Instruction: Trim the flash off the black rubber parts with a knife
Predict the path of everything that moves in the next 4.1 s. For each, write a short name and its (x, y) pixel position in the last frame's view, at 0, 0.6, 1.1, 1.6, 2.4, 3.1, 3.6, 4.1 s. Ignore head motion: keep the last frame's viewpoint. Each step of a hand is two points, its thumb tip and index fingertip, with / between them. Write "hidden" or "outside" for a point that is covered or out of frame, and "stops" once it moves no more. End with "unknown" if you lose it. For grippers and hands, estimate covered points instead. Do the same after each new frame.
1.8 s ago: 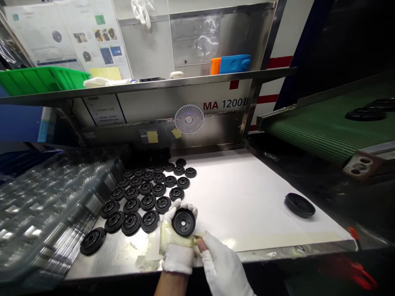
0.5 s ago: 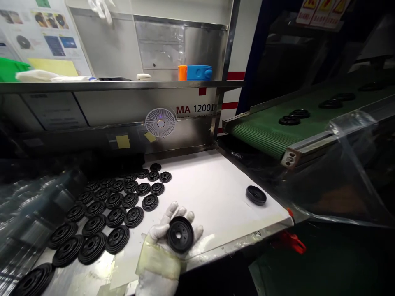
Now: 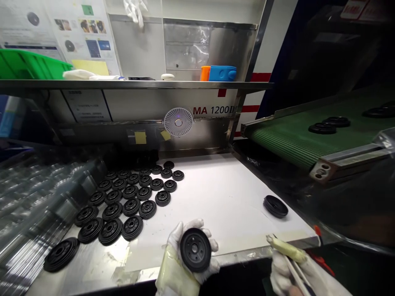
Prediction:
black round rubber part: (195, 250) (198, 261) (195, 267) (194, 273) (192, 279) (184, 275) (163, 259) (157, 250)
long slim utility knife: hidden (280, 258) (250, 252) (245, 260) (241, 262) (231, 259) (206, 238) (200, 240)
left hand: (186, 221)/(200, 221) (189, 237)/(205, 236) (184, 235)/(209, 255) (182, 239)/(206, 258) (183, 243)/(202, 278) (174, 240)/(193, 270) (158, 226)/(175, 247) (164, 250)/(162, 235)

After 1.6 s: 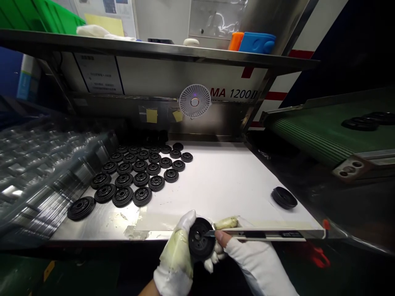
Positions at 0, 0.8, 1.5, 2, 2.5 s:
black round rubber part: (201, 239) (200, 244) (192, 240) (173, 224) (169, 216)
long slim utility knife: (259, 234) (255, 235) (245, 232) (218, 212) (213, 212)
left hand: (191, 210)/(213, 229) (193, 213)/(210, 244) (183, 210)/(201, 237) (169, 197)/(184, 216) (176, 216)/(173, 204)
right hand: (216, 228)/(219, 255) (214, 231)/(216, 263) (203, 227)/(205, 245) (183, 212)/(191, 214) (187, 203)/(188, 215)

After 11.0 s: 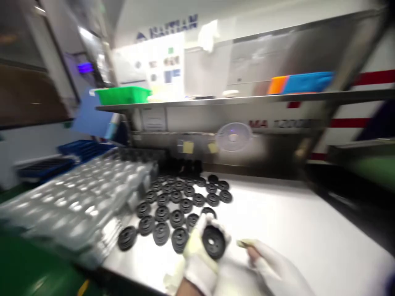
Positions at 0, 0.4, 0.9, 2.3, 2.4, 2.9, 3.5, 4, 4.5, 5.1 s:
black round rubber part: (213, 242) (232, 249) (230, 247) (228, 249) (226, 246) (226, 247) (228, 245) (229, 247) (228, 250) (225, 251)
long slim utility knife: hidden (246, 252) (244, 259) (241, 263) (234, 266) (233, 267) (236, 264) (235, 268) (236, 270) (233, 273)
left hand: (208, 215)/(213, 217) (227, 225)/(224, 220) (226, 226)/(224, 216) (222, 225)/(221, 220) (219, 221)/(218, 221) (216, 221)/(217, 222) (220, 221)/(219, 220) (220, 222)/(219, 224) (222, 225)/(219, 223) (219, 225)/(217, 224)
right hand: (255, 253)/(246, 253) (253, 260)/(251, 272) (249, 261)/(245, 270) (246, 270)/(240, 279) (242, 270)/(237, 281) (242, 272)/(236, 281) (242, 272)/(237, 281) (243, 274)/(238, 285) (243, 276)/(238, 284) (240, 278)/(235, 287)

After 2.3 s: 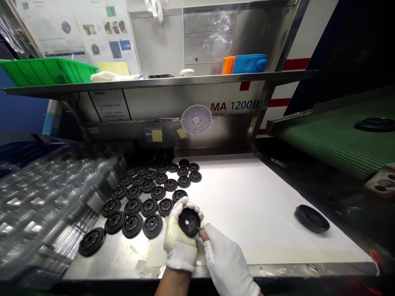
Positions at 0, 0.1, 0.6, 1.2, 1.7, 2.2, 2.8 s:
long slim utility knife: (201, 229) (196, 234) (195, 234) (197, 231) (197, 235) (197, 236) (195, 240)
right hand: (204, 234)/(201, 242) (202, 235)/(199, 244) (201, 236)/(198, 245) (202, 236)/(199, 244) (202, 238)/(200, 247) (203, 239)/(199, 246) (200, 242)/(197, 250)

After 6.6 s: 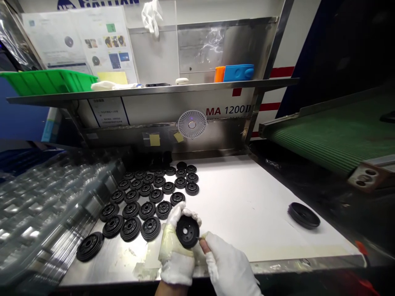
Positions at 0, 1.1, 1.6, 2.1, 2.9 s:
black round rubber part: (187, 231) (192, 233) (190, 231) (189, 231) (194, 225)
left hand: (183, 207)/(182, 204) (189, 211)/(188, 210) (187, 214)/(187, 206) (185, 212)/(186, 204) (189, 205)/(185, 200)

